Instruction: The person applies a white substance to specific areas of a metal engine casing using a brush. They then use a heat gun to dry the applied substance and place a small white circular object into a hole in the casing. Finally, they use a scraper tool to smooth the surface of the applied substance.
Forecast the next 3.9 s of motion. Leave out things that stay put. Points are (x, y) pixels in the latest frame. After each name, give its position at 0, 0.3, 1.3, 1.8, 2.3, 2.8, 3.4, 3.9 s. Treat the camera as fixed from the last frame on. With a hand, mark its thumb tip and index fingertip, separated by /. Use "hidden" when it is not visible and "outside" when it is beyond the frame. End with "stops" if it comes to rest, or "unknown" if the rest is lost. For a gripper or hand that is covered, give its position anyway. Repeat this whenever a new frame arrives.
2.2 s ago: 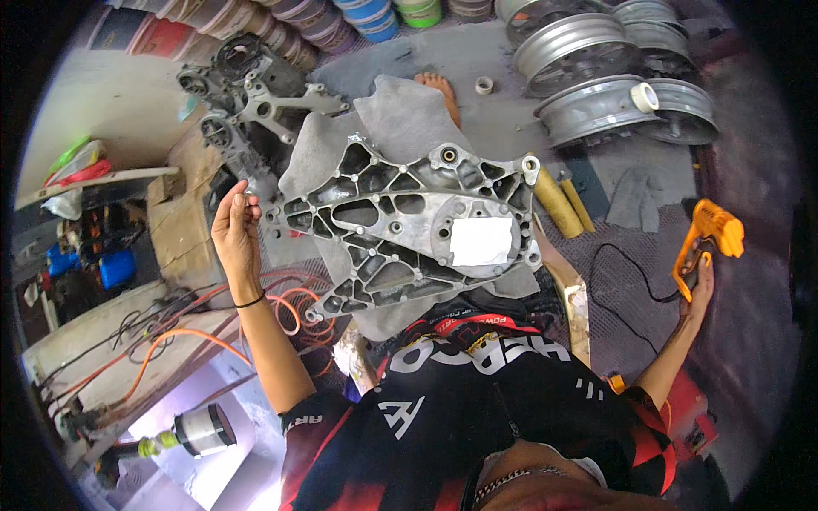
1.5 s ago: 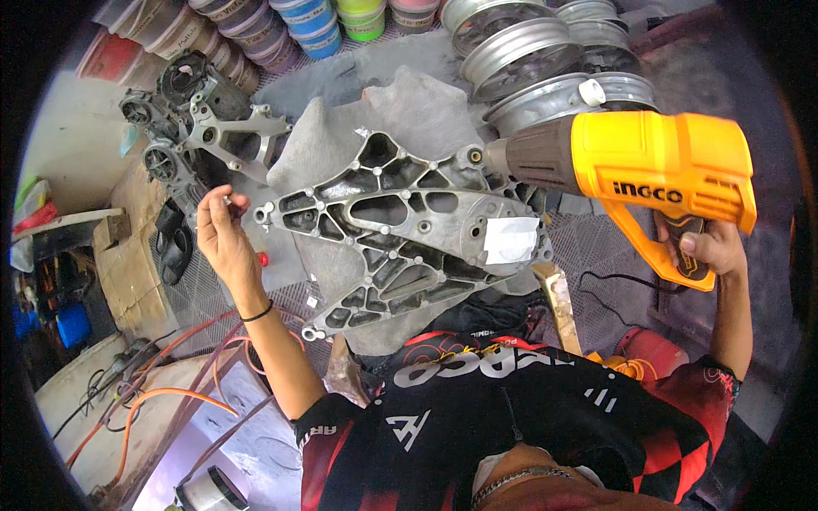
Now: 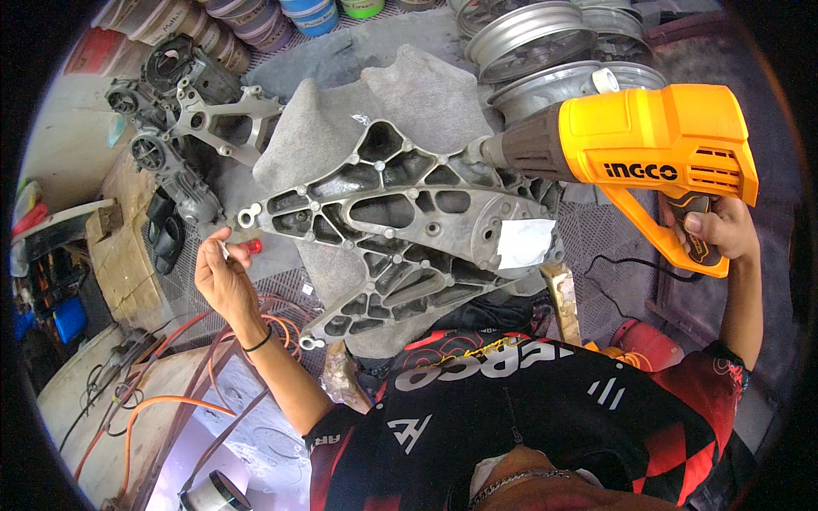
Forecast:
yellow heat gun: (633, 143) (632, 131) (637, 138) (639, 142) (633, 144) (632, 138) (695, 164) (602, 225)
left hand: (208, 244)/(225, 233) (206, 249)/(225, 247) (206, 246)/(205, 224) (213, 248)/(210, 227) (203, 254)/(201, 233) (194, 257)/(197, 234) (175, 293)/(189, 281) (225, 276)/(227, 270)
right hand: (685, 219)/(667, 193) (684, 213)/(666, 183) (692, 217)/(676, 189) (697, 219)/(677, 190) (693, 220)/(671, 180) (722, 210)/(673, 171) (730, 239)/(695, 201) (592, 240)/(597, 234)

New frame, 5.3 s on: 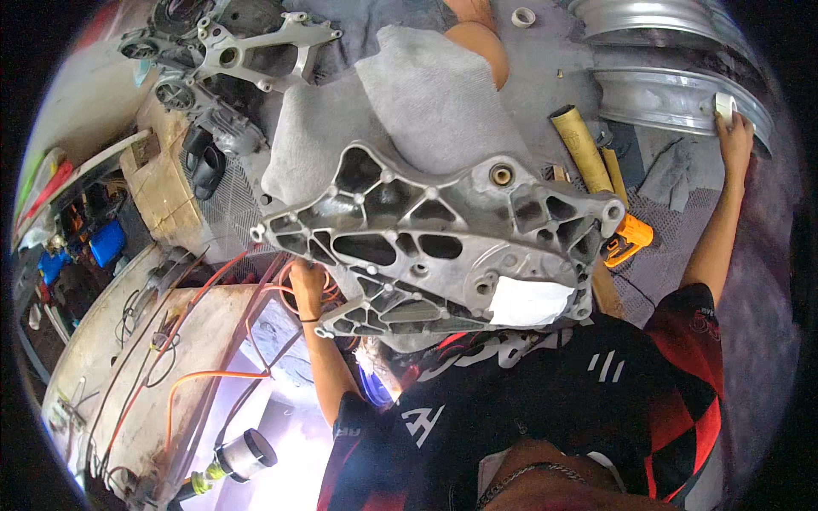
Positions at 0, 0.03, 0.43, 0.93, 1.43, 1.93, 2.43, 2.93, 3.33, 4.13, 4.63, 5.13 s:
narrow white masking tape roll: (725, 107) (725, 107) (735, 113) (602, 351) (768, 124) (724, 118) stops
wide white tape roll: (523, 17) (523, 17) (523, 17) (523, 17) (523, 17) (523, 17) (523, 17) (521, 15) (519, 14) (581, 365) (582, 371) (604, 363)
piece of white tape: hidden hidden hidden hidden hidden hidden hidden hidden hidden hidden (519, 319) (507, 304)
left hand: (316, 260)/(316, 257) (316, 259)/(315, 257) (299, 274)/(297, 270) (548, 414)/(537, 395) (338, 355)/(306, 330) (297, 343)/(272, 304) (295, 348)/(268, 316) (307, 370)/(291, 342) (353, 334)/(328, 309) (514, 341)/(546, 341) (483, 325)/(484, 308) (460, 308)/(448, 280)
right hand: (720, 113)/(734, 111) (719, 109)/(732, 107) (718, 126)/(729, 111) (564, 400)/(596, 367) (759, 125)/(768, 129) (724, 111)/(729, 113) (575, 24)/(579, 18) (525, 36)/(530, 33) (530, 24)/(529, 21) (553, 360)/(591, 317) (555, 354)/(615, 320) (557, 331)/(627, 320)

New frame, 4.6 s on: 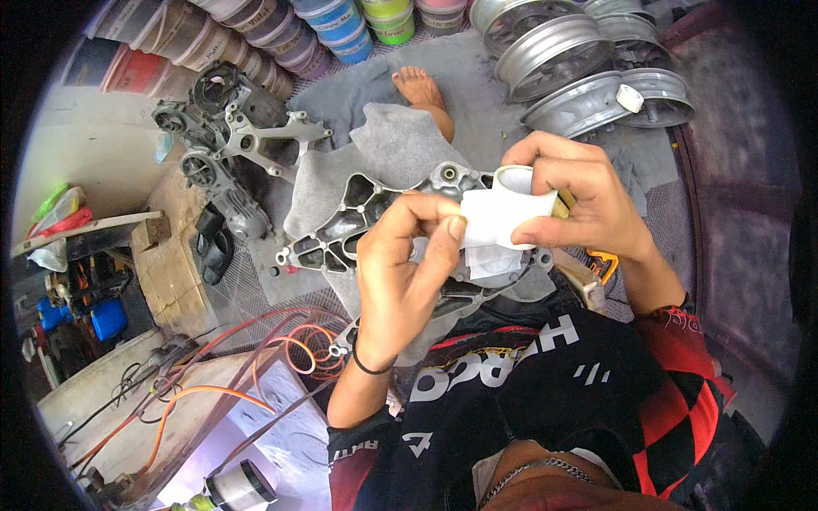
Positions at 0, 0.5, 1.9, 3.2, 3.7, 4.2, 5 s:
wide white tape roll: (524, 204) (525, 177) (512, 144) (595, 24) (580, 25) stops
piece of white tape: (479, 217) (466, 205) (451, 170) (413, 168) (449, 158) (452, 156) (455, 172)
left hand: (456, 224)/(454, 215) (439, 224)/(426, 202) (477, 158)/(467, 150) (406, 169)/(409, 148) (434, 159)/(441, 139) (434, 146)/(428, 112) (441, 175)/(444, 120)
right hand: (520, 243)/(551, 205) (510, 219)/(552, 190) (492, 183)/(507, 156) (598, 17)/(610, 10) (470, 149)/(462, 130) (464, 148)/(470, 124) (466, 162)/(465, 130)

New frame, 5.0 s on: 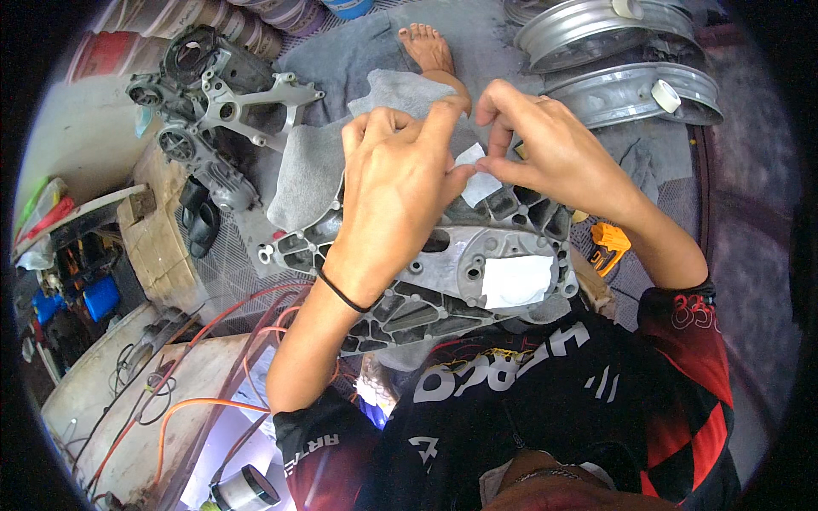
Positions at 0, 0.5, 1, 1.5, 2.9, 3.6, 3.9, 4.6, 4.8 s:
white-handled craft knife: hidden hidden hidden hidden hidden hidden (541, 205) (565, 201) (577, 199)
left hand: (457, 172)/(468, 107) (455, 172)/(462, 104) (333, 225)/(255, 171) (287, 279)/(222, 252) (256, 302)/(211, 281) (243, 302)/(203, 283) (231, 295)/(202, 278) (242, 299)/(230, 284) (245, 304)/(233, 288)
right hand: (490, 159)/(493, 121) (486, 169)/(489, 126) (475, 171)/(478, 128) (483, 181)/(476, 132) (481, 177)/(466, 137) (481, 83)/(475, 100) (551, 214)/(550, 214) (541, 204)/(543, 208) (551, 206)/(553, 196)

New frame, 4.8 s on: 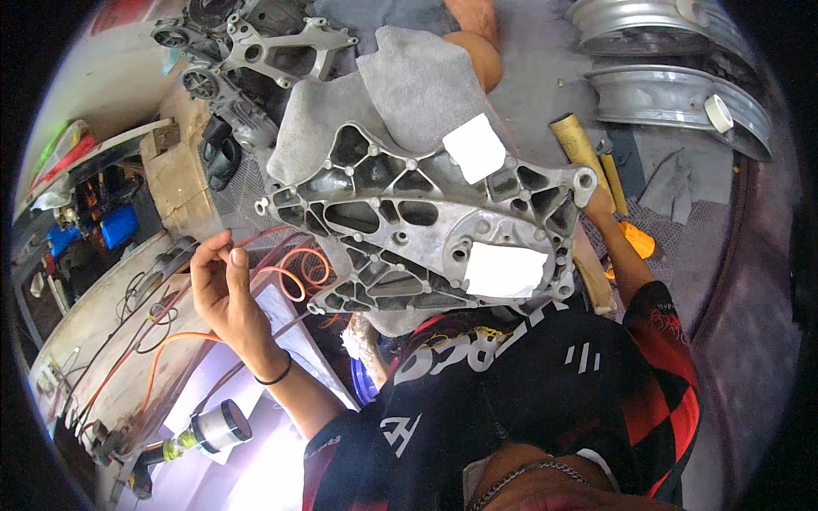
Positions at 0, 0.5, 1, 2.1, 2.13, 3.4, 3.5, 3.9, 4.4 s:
white-handled craft knife: (603, 194) (667, 209) (531, 227) (529, 225) (529, 226) (550, 205) (555, 196) (574, 167) (568, 114)
left hand: (234, 251)/(226, 234) (240, 237)/(241, 223) (337, 227)/(339, 214) (329, 231)/(332, 219) stops
right hand: (578, 192)/(582, 183) (669, 221)/(654, 180) (528, 228)/(508, 208) (523, 215)/(518, 200) (523, 217)/(517, 200) (539, 203)/(533, 184) (541, 195)/(536, 178) (549, 171)/(544, 161) (537, 141)/(526, 128)

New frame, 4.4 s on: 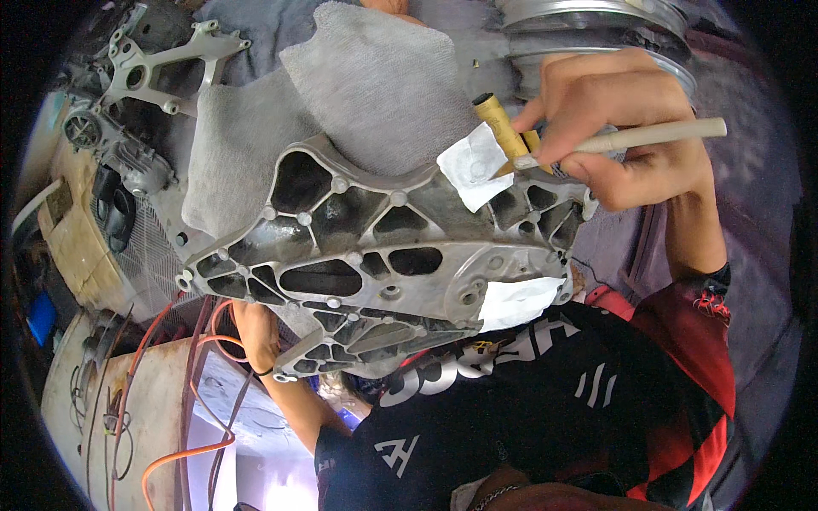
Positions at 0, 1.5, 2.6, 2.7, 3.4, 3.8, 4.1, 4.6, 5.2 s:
white-handled craft knife: (607, 143) (499, 80) (578, 115) (581, 119) (586, 191) (572, 223) (562, 249) (542, 270) (574, 281)
right hand: (566, 168)/(556, 154) (477, 160)/(473, 144) (541, 133)/(540, 119) (541, 134)/(542, 120) (550, 177)/(562, 163) (547, 198)/(559, 194) (542, 222)/(559, 217) (532, 241)/(552, 239) (533, 252)/(554, 236)

